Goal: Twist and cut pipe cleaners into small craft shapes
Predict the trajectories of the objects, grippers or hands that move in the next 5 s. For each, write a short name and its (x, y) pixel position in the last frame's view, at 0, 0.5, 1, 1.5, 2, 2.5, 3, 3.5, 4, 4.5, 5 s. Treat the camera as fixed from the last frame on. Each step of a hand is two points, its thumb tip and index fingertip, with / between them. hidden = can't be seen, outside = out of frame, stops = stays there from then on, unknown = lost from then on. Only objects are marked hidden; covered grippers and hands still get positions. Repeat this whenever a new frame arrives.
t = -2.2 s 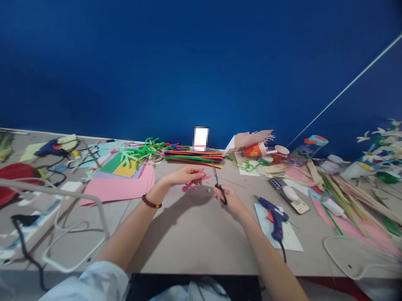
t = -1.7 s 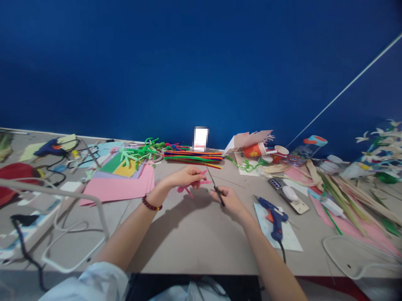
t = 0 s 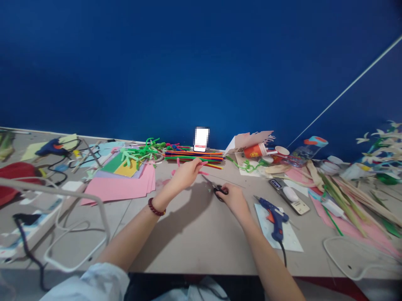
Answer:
right hand: (218, 192)/(220, 193) (217, 178)/(216, 177) (208, 164)/(208, 165) (209, 165)/(208, 167) (209, 161)/(207, 162) stops

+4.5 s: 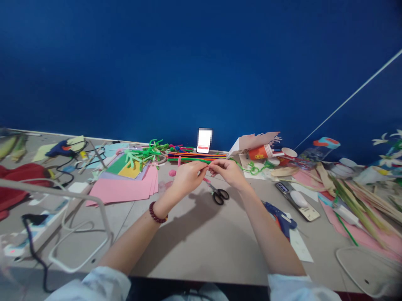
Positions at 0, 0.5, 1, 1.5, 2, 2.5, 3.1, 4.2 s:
pink pipe cleaner figure: (208, 168) (208, 168) (208, 168) (207, 168) (208, 167) (208, 167) (207, 168) (205, 177)
left hand: (205, 168)/(208, 171) (205, 168)/(208, 169) (206, 167)/(208, 170) (207, 167)/(210, 167) (205, 167)/(208, 168) (209, 169)/(213, 166) (207, 171)/(213, 163) (213, 172)/(212, 162)
right hand: (209, 166)/(210, 168) (209, 165)/(210, 167) (209, 164)/(210, 167) (211, 166)/(211, 167) (210, 165)/(211, 167) (211, 162)/(211, 164) (214, 163)/(213, 161) (212, 163)/(212, 158)

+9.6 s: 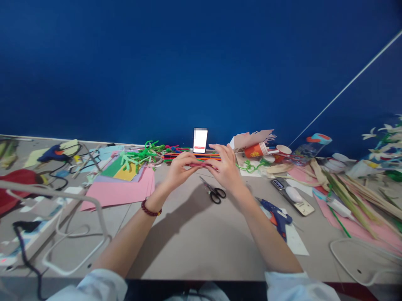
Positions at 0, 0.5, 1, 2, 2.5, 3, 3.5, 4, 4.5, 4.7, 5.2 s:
pink pipe cleaner figure: (202, 166) (202, 166) (201, 162) (202, 166) (204, 174) (205, 167) stops
left hand: (202, 166)/(202, 165) (202, 167)/(203, 167) (198, 162)/(199, 161) (201, 163)/(201, 163) (207, 171)/(206, 170) (201, 168)/(204, 168) (202, 165)/(199, 152) (201, 166)/(202, 164) (205, 170)/(203, 171) stops
right hand: (206, 165)/(204, 164) (207, 164)/(205, 166) (211, 160)/(208, 161) (205, 165)/(202, 166) (207, 162)/(208, 162) (207, 167)/(204, 163) (214, 160)/(210, 160) (208, 166)/(205, 162) (207, 171)/(203, 169) (208, 167)/(204, 168) (213, 163)/(210, 162)

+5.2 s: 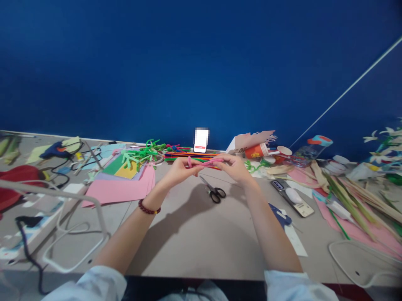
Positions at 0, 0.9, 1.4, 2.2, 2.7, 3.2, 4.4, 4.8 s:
left hand: (205, 166)/(204, 169) (207, 174)/(207, 175) (204, 169)/(203, 172) (203, 166)/(203, 170) stops
right hand: (214, 163)/(210, 161) (211, 170)/(206, 171) (211, 168)/(206, 167) (219, 158)/(211, 159) (216, 163)/(211, 161) (222, 152)/(216, 155) (200, 165)/(202, 169) (199, 168)/(198, 175)

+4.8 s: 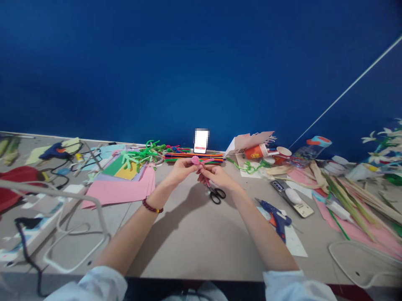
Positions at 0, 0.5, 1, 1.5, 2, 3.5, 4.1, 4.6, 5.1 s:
right hand: (200, 169)/(198, 176) (200, 168)/(199, 173) (202, 165)/(204, 164) stops

